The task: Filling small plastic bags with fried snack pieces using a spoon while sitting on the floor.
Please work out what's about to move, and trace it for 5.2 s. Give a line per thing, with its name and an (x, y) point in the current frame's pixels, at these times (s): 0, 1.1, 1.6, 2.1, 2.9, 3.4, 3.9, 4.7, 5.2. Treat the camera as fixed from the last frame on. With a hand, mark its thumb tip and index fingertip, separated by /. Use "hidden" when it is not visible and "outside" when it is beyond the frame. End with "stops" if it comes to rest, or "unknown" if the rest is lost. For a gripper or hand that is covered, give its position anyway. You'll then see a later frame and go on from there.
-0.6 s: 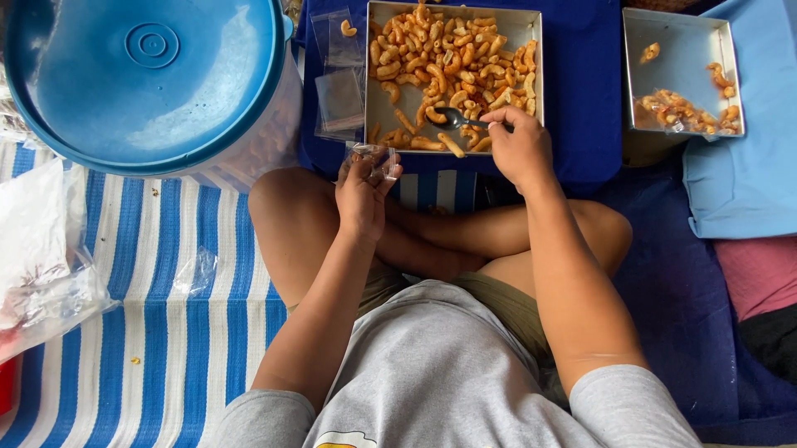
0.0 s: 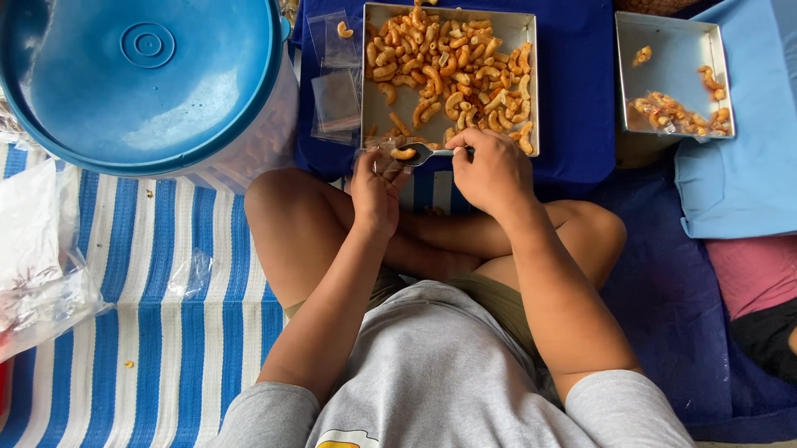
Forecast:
metal spoon: (435, 152) (445, 124) (405, 111) (398, 100) (472, 122) (473, 130) (468, 143) (499, 134) (483, 138)
small clear plastic bag: (384, 158) (350, 148) (317, 151) (325, 149) (371, 132) (369, 146) (362, 153) (368, 157) (380, 151)
curved fried snack piece: (402, 154) (353, 151) (320, 155) (330, 155) (366, 136) (364, 148) (358, 155) (369, 161) (378, 154)
left hand: (377, 147)/(375, 150) (344, 148)/(352, 143) (307, 150)/(315, 142) (318, 147)/(322, 139) (351, 129)/(367, 124) (348, 139)/(364, 148) (342, 145)/(358, 154) (355, 154)/(372, 156) (366, 148)/(385, 142)
right hand: (461, 150)/(451, 146) (468, 129)/(461, 123) (421, 115)/(415, 110) (422, 109)/(413, 106) (492, 124)/(489, 119) (506, 143)/(500, 136) (508, 148)/(498, 142) (545, 141)/(534, 133) (527, 139)/(512, 134)

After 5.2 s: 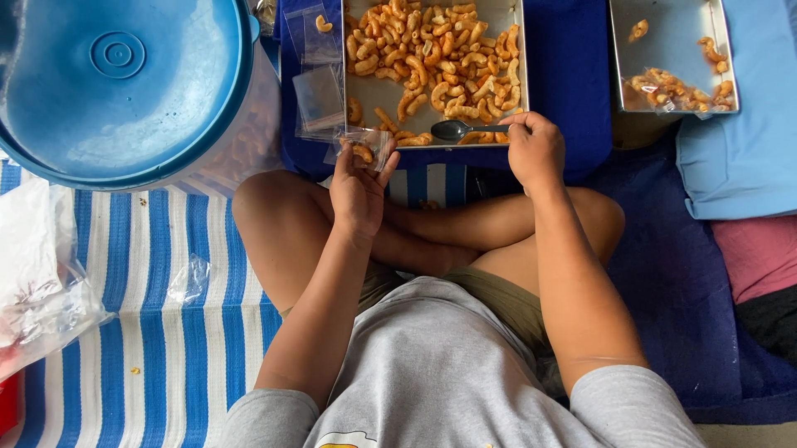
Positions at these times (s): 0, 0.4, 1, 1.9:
metal spoon: (471, 128) (444, 135) (442, 119) (472, 104)
small clear plastic bag: (364, 148) (360, 145) (373, 133) (414, 126)
curved fried snack piece: (362, 152) (359, 149) (374, 139) (405, 133)
curved fried snack piece: (421, 138) (421, 138) (416, 123) (417, 118)
left hand: (349, 147)/(369, 138) (342, 142)/(360, 135) (351, 133)/(368, 123) (392, 130)/(414, 118)
right hand: (516, 127)/(501, 122) (483, 130)/(470, 125) (492, 117)/(477, 111) (475, 137)/(471, 115)

